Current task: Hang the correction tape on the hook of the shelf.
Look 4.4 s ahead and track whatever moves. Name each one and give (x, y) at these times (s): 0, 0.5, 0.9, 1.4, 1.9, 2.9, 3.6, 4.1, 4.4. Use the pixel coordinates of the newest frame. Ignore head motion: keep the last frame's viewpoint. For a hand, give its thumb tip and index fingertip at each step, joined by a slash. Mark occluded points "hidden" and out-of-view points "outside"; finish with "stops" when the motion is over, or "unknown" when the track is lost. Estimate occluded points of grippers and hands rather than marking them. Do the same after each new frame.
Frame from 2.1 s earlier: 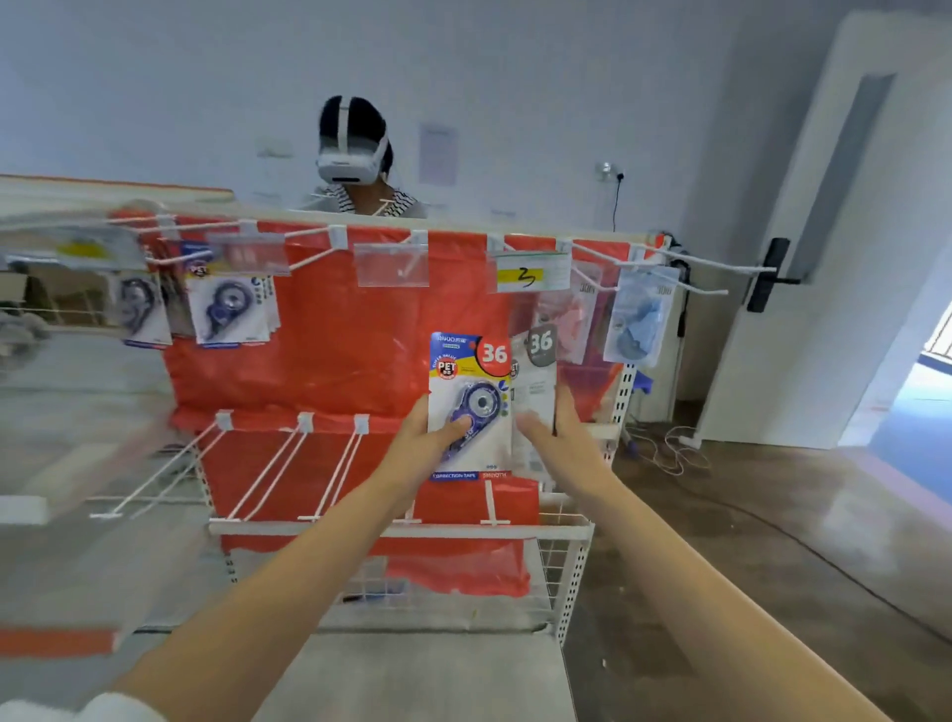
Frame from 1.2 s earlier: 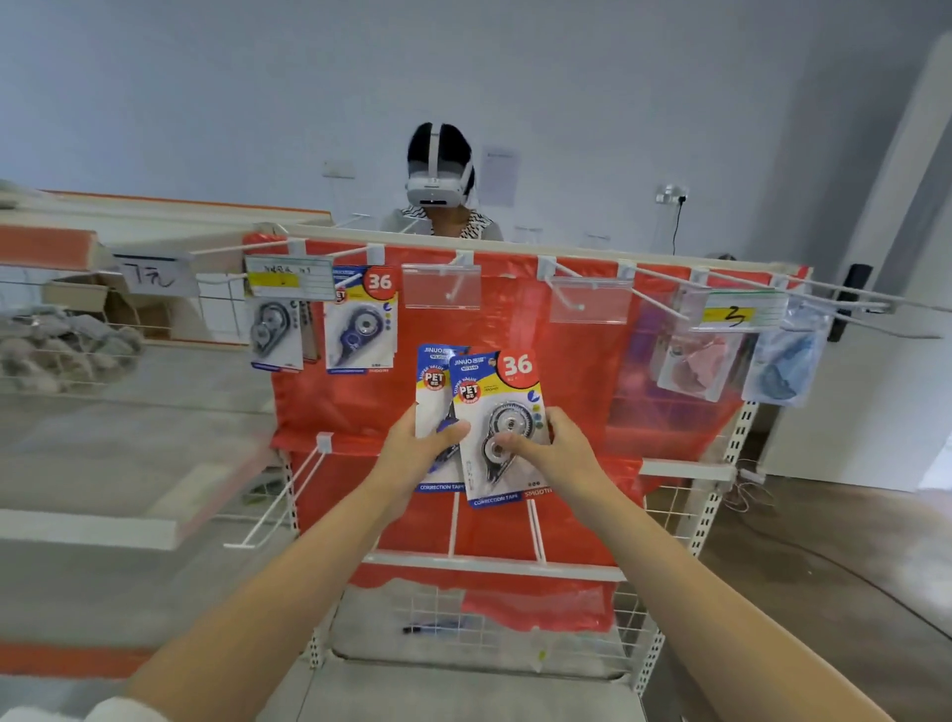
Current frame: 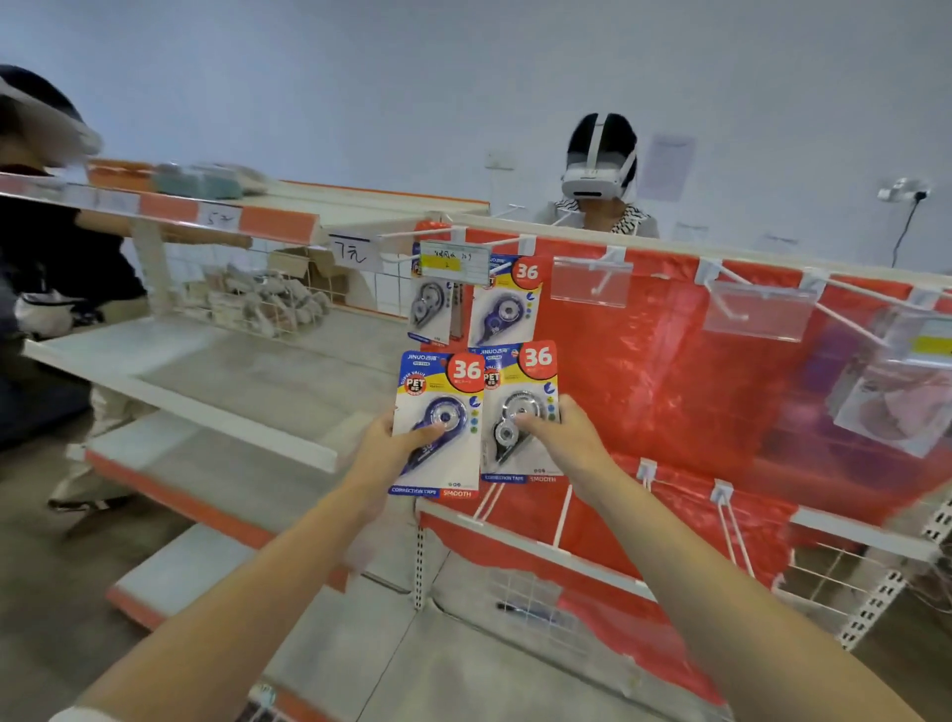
blue correction tape pack: (439, 423) (337, 362) (323, 346) (345, 354) (334, 346) (439, 358) (487, 342) (497, 333) (510, 326)
gray correction tape pack: (521, 412) (405, 328) (382, 310) (406, 307) (429, 301) stops
left hand: (447, 425)/(436, 414) (339, 365)/(330, 357) (319, 350)/(316, 340) (342, 350)/(339, 344) (331, 341)/(323, 331) (429, 351)/(430, 343) (437, 403)/(439, 391) (417, 393)/(421, 384) (405, 384)/(409, 376)
right hand: (516, 415)/(528, 405) (392, 328)/(408, 308) (370, 309)/(389, 290) (387, 313)/(406, 303) (424, 293)/(450, 294) (447, 381)/(453, 366) (473, 342)/(495, 337) (484, 330)/(504, 332) (494, 318)/(517, 319)

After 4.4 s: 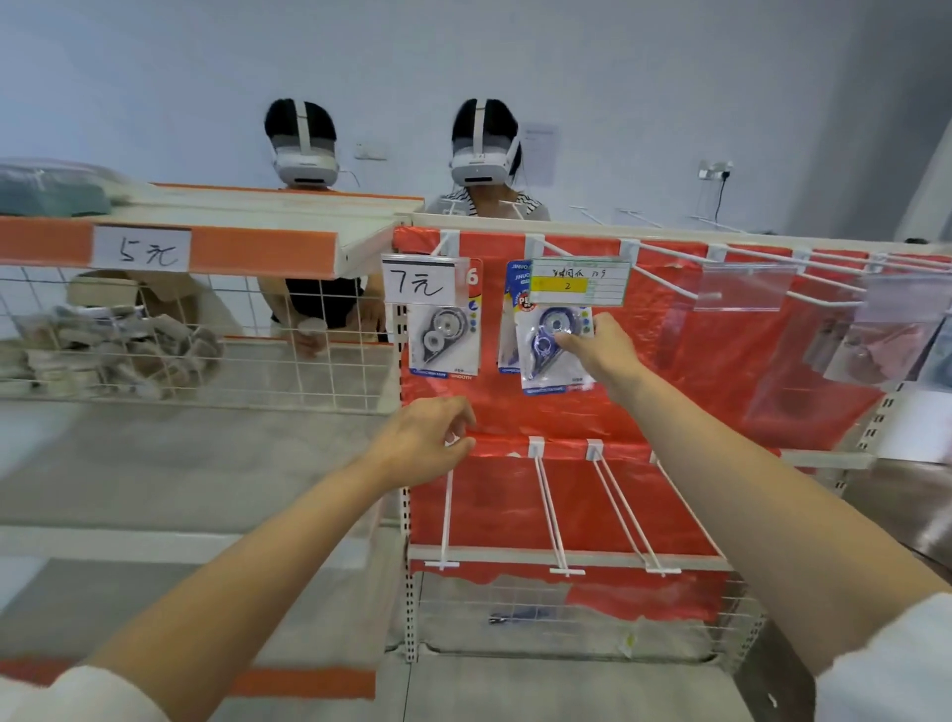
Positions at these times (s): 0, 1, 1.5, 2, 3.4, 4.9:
blue correction tape pack: (555, 339) (537, 327) stops
left hand: (473, 436)/(471, 424) (602, 474)/(596, 456) (741, 527)/(726, 506) (840, 648)/(821, 620) outside outside
right hand: (551, 335)/(566, 331) (654, 409)/(656, 381) (779, 488)/(775, 461) (889, 629)/(881, 600) outside outside

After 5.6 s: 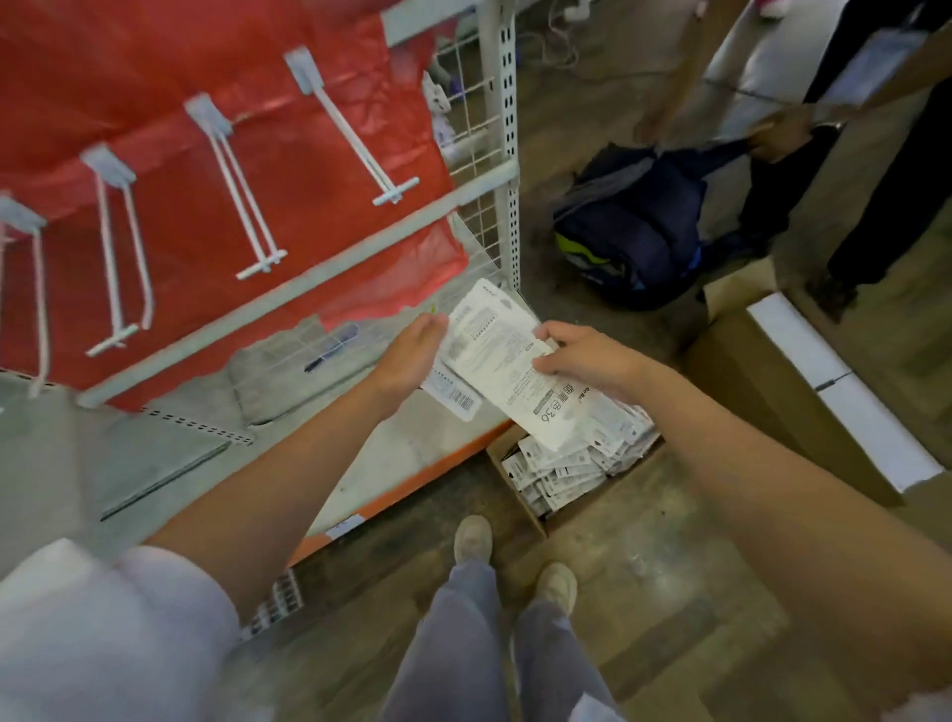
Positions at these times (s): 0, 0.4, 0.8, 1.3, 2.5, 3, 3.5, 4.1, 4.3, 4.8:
purple correction tape pack: (516, 365) (403, 369) (72, 274) outside outside outside outside outside outside outside
purple correction tape pack: (451, 387) (344, 458) outside outside outside outside outside outside hidden outside
left hand: (444, 311)/(458, 328) (362, 349)/(366, 347) outside outside outside outside outside outside outside outside
right hand: (534, 366)/(524, 354) (403, 345)/(407, 326) (15, 188)/(29, 96) outside outside outside outside outside outside outside

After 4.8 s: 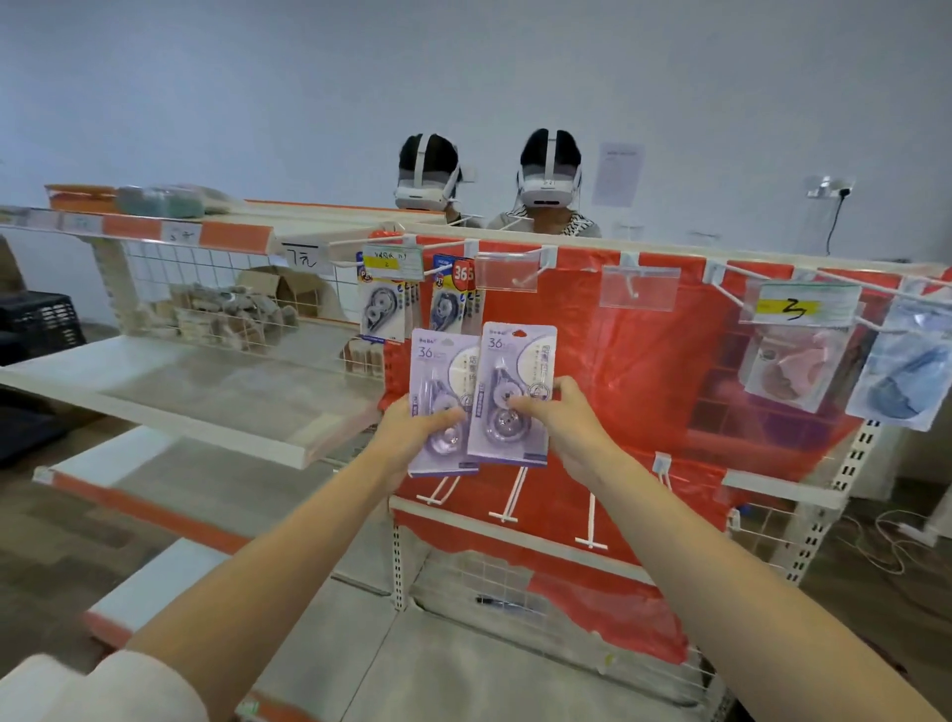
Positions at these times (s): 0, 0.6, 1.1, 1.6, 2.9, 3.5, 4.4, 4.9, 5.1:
purple correction tape pack: (513, 393) (516, 350) (527, 345) (540, 320) stops
purple correction tape pack: (442, 402) (437, 365) (461, 364) (462, 362) (491, 372) (525, 341) (524, 321) (539, 315) (540, 315)
left hand: (462, 416)/(460, 401) (451, 380)/(449, 365) (475, 379)/(473, 364) (473, 373)/(470, 361) (495, 376)/(490, 363) (493, 425)/(481, 409) (463, 402)/(459, 390) (463, 398)/(465, 385) (471, 410)/(477, 395)
right hand: (505, 400)/(527, 387) (506, 354)/(527, 344) (508, 366)/(527, 355) (523, 339)/(539, 334) (486, 388)/(504, 375) (515, 358)/(535, 350) (512, 361)/(532, 345) (525, 336)/(541, 338) (533, 343)/(553, 345)

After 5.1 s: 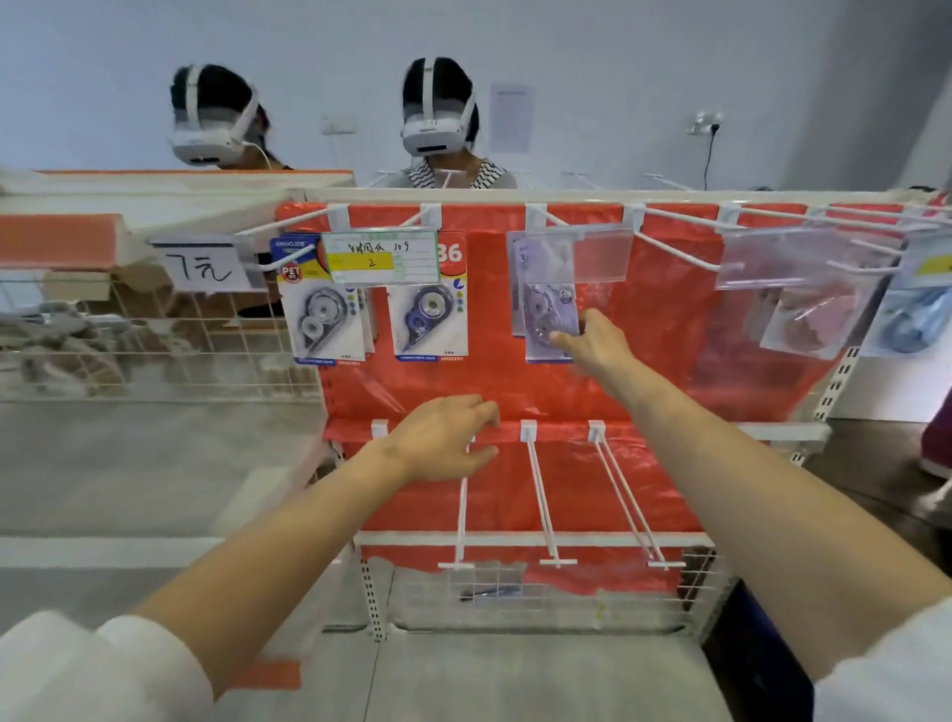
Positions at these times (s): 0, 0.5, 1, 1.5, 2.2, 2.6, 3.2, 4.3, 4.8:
purple correction tape pack: (549, 296) (530, 295) stops
left hand: (497, 440)/(495, 416) (602, 472)/(603, 447) (755, 580)/(739, 558) outside outside outside outside outside outside
right hand: (548, 333)/(566, 330) (629, 394)/(642, 371) (782, 521)/(781, 493) outside outside outside outside outside outside

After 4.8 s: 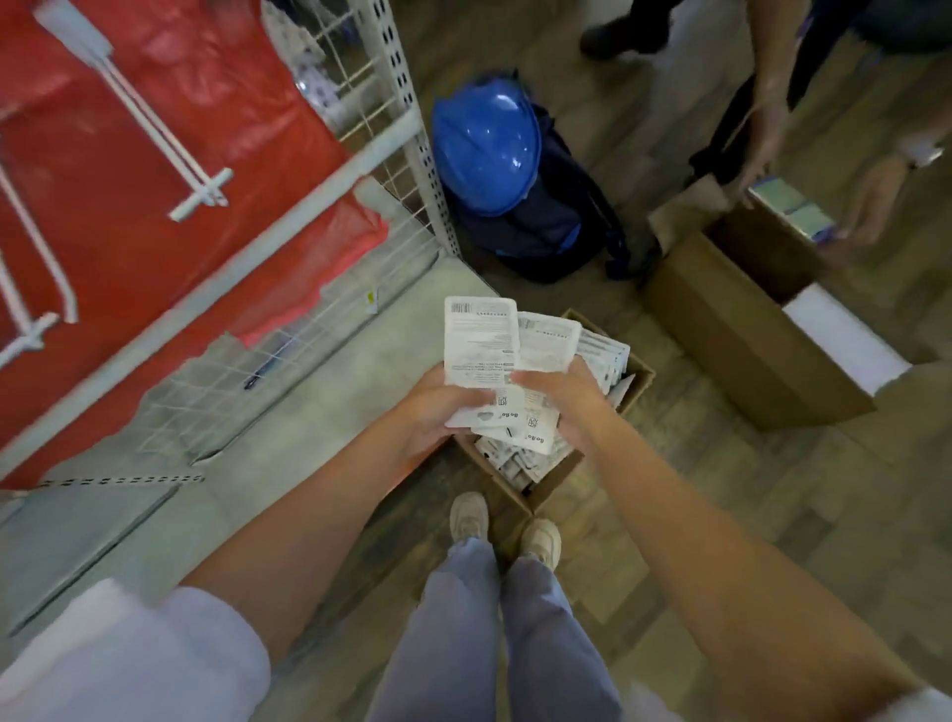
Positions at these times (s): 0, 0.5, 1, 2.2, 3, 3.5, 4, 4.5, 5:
purple correction tape pack: (482, 359) (300, 351) (6, 452) outside hidden outside outside hidden hidden
purple correction tape pack: (538, 380) (406, 379) (211, 477) outside outside hidden outside hidden outside
left hand: (495, 403)/(497, 369) (328, 417)/(325, 361) (21, 553)/(34, 474) unknown
right hand: (506, 382)/(520, 350) (379, 316)/(410, 311) (151, 397)/(178, 379) unknown

